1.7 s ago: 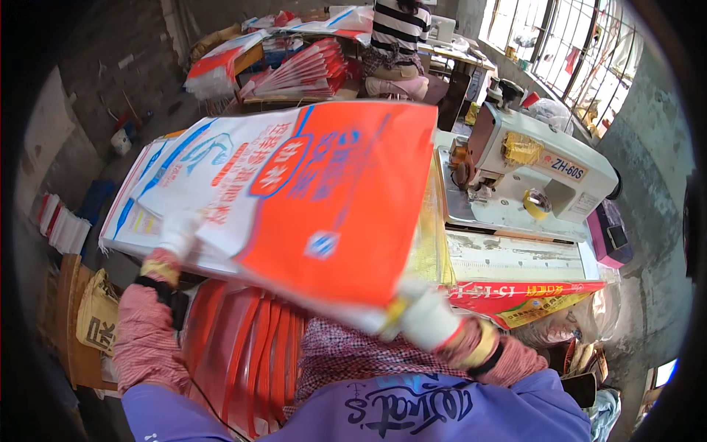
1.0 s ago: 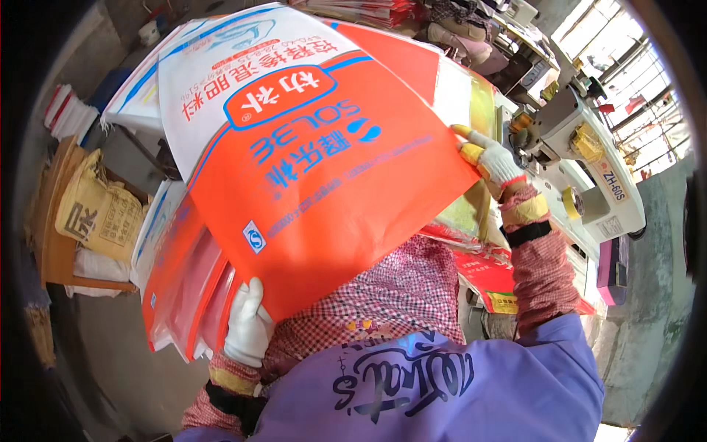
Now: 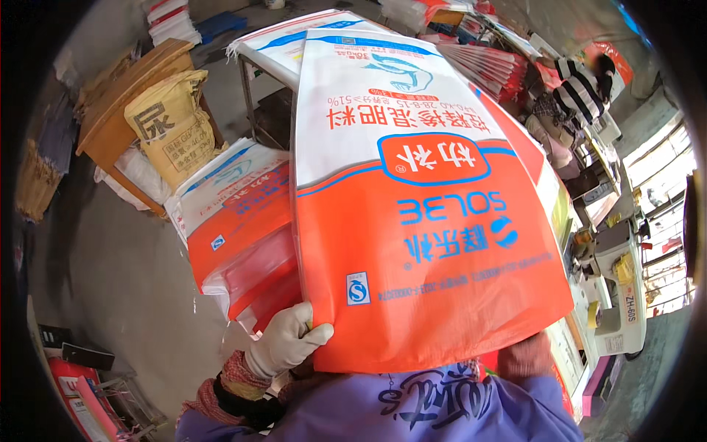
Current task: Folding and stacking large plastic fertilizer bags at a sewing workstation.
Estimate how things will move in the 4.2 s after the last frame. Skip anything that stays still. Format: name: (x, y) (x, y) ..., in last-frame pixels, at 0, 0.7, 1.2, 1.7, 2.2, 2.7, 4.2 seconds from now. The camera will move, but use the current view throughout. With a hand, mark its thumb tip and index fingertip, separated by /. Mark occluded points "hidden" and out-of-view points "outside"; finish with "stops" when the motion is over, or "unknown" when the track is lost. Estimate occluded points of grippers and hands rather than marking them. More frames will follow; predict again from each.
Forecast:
red and white fertilizer bag: (425, 188) (402, 164) (238, 100) (245, 199) (277, 206) (413, 210) (413, 210)
red and white fertilizer bag: (510, 127) (510, 127) (510, 127) (510, 127) (510, 127) (510, 127) (444, 143)
left hand: (329, 330)/(334, 321) (338, 263)/(327, 252) (174, 177)/(179, 178) (253, 324)/(256, 325) (251, 320)/(236, 318) (427, 290)/(417, 284) (478, 290)/(484, 292)
right hand: (523, 294)/(514, 284) (529, 269)/(528, 254) (382, 134)/(373, 124) (362, 217)/(374, 217) (370, 223)/(379, 219) (387, 256)/(386, 249) (533, 268)/(516, 264)

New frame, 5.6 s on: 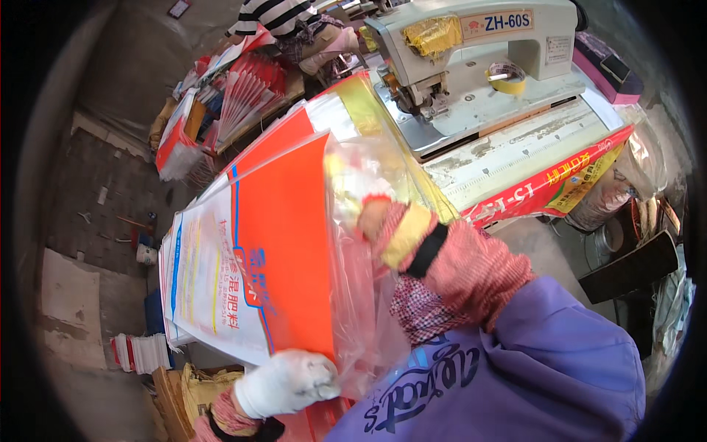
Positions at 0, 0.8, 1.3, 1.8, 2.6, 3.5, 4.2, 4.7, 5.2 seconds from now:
red and white fertilizer bag: (271, 254) (268, 286) (256, 241) (295, 239) (326, 276) (357, 268) (330, 194) (309, 197) (297, 184)
left hand: (337, 391)/(329, 382) (282, 141)/(287, 126) outside (304, 23)/(298, 25) (359, 76)/(353, 73) (385, 118)/(389, 117) (382, 86)/(386, 86) (464, 139)/(454, 148) (451, 307)/(444, 301)
right hand: (326, 190)/(326, 176) (297, 244)/(288, 230) (348, 338)/(323, 331) (444, 199)/(451, 166) (403, 210)/(403, 200) (504, 250)/(503, 252) (420, 135)/(417, 136) (415, 144)/(413, 135) (419, 201)/(421, 195)

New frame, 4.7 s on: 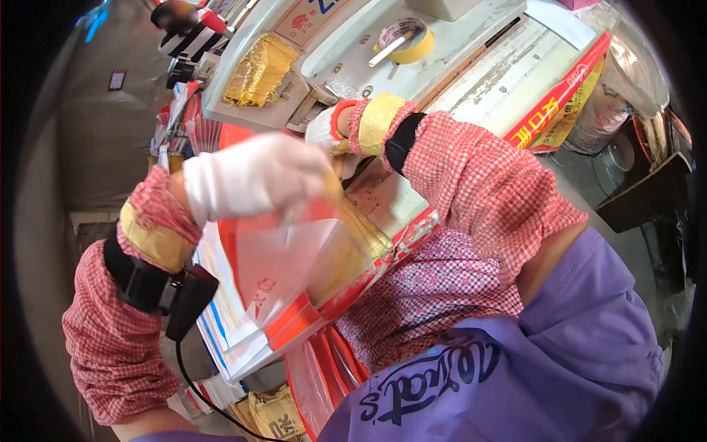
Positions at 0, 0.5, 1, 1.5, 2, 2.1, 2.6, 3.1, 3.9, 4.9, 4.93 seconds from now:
red and white fertilizer bag: (271, 243) (259, 247) (259, 248) (253, 251) (260, 239) (268, 257) (252, 265) (257, 240) (189, 195) (256, 290) (259, 291)
left hand: (318, 215)/(323, 217) (377, 359)/(369, 355) (388, 351)/(385, 345) (330, 357)/(323, 353) (258, 333)/(242, 326) (351, 382)/(342, 377) (441, 359)/(435, 352) (255, 209)/(260, 195) (270, 172)/(268, 175) (229, 360)/(226, 356) (235, 365)/(232, 362)
right hand: (329, 171)/(330, 156) (349, 236)/(351, 228) (344, 181)/(354, 170) (348, 180)/(350, 181) (355, 158)/(357, 155) (349, 147)/(349, 144) (236, 245)/(217, 256) (361, 195)/(362, 198) (311, 193)/(309, 168) (283, 403)/(284, 399) (278, 414)/(279, 409)

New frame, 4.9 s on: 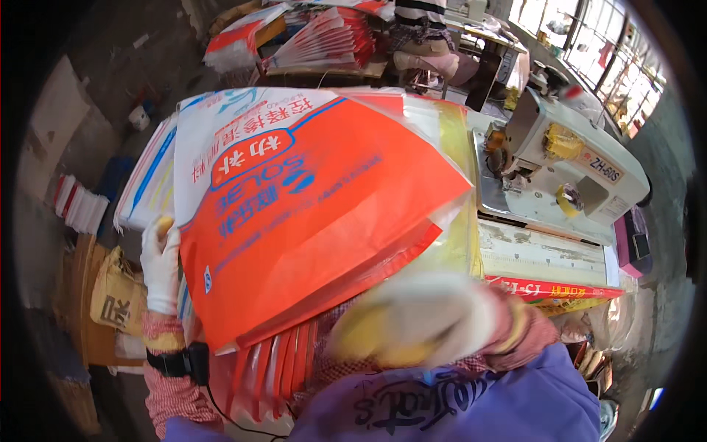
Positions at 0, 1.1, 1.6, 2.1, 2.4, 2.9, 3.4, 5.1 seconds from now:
red and white fertilizer bag: (282, 193) (224, 263) (125, 316) (185, 345) (220, 334) (254, 374) stops
red and white fertilizer bag: (149, 177) (149, 177) (149, 177) (149, 177) (149, 177) (149, 177) (277, 179) (269, 197)
left hand: (175, 229)/(173, 222) (241, 306)/(264, 300) (132, 306)/(143, 302) (244, 403)/(243, 405) (280, 398)/(279, 403) (315, 298)/(305, 296) (399, 234)/(394, 221) (334, 338)/(331, 336)
right hand: (402, 362)/(389, 357) (449, 219)/(442, 192) (325, 196)/(320, 174) (260, 278)/(269, 277) (300, 272)/(310, 268) (305, 287)/(299, 275) (398, 299)/(386, 285) (363, 180)/(364, 174)

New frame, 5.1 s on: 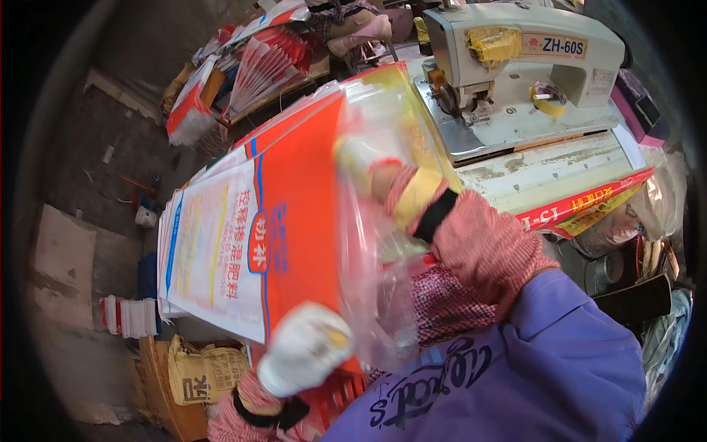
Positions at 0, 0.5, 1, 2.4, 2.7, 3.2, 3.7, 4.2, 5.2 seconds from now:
red and white fertilizer bag: (271, 238) (285, 268) (280, 274) (283, 238) (367, 266) (369, 249) (350, 190) (357, 126) (337, 149)
left hand: (344, 349)/(339, 349) (343, 147)/(348, 129) (278, 125)/(280, 119) (287, 41)/(283, 37) (407, 97)/(405, 95) (412, 118)/(412, 117) (379, 40)/(388, 40) (475, 229)/(490, 223) (446, 326)/(436, 308)
right hand: (332, 188)/(332, 182) (315, 174)/(303, 168) (313, 217)/(308, 210) (423, 200)/(420, 199) (505, 257)/(498, 243) (524, 269)/(516, 242) (449, 152)/(457, 149) (454, 145)/(448, 138) (467, 197)/(467, 201)

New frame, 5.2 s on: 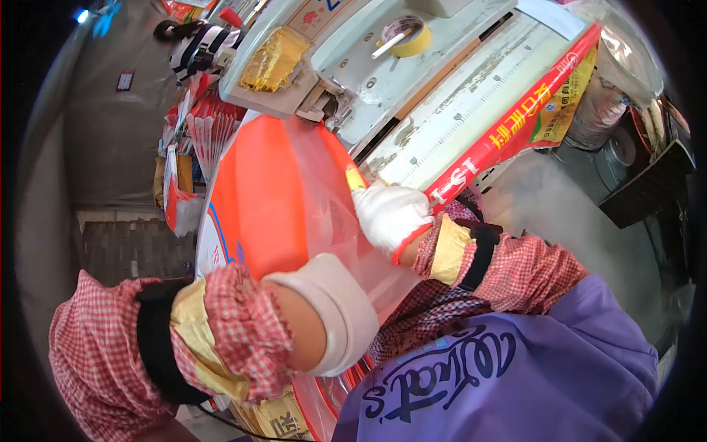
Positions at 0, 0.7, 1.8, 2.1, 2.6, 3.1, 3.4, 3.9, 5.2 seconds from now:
red and white fertilizer bag: (260, 210) (281, 240) (258, 216) (253, 210) (242, 174) (203, 182) (201, 195) (227, 230) (259, 399)
left hand: (330, 351)/(318, 338) (382, 360)/(375, 358) (302, 205)/(310, 192) (371, 305)/(354, 298) (343, 181)/(339, 181) (241, 254)/(241, 253) (141, 280)/(119, 260) (234, 267)/(229, 259) outside/(295, 440)
right hand: (368, 199)/(376, 200) (356, 164)/(359, 159) unknown

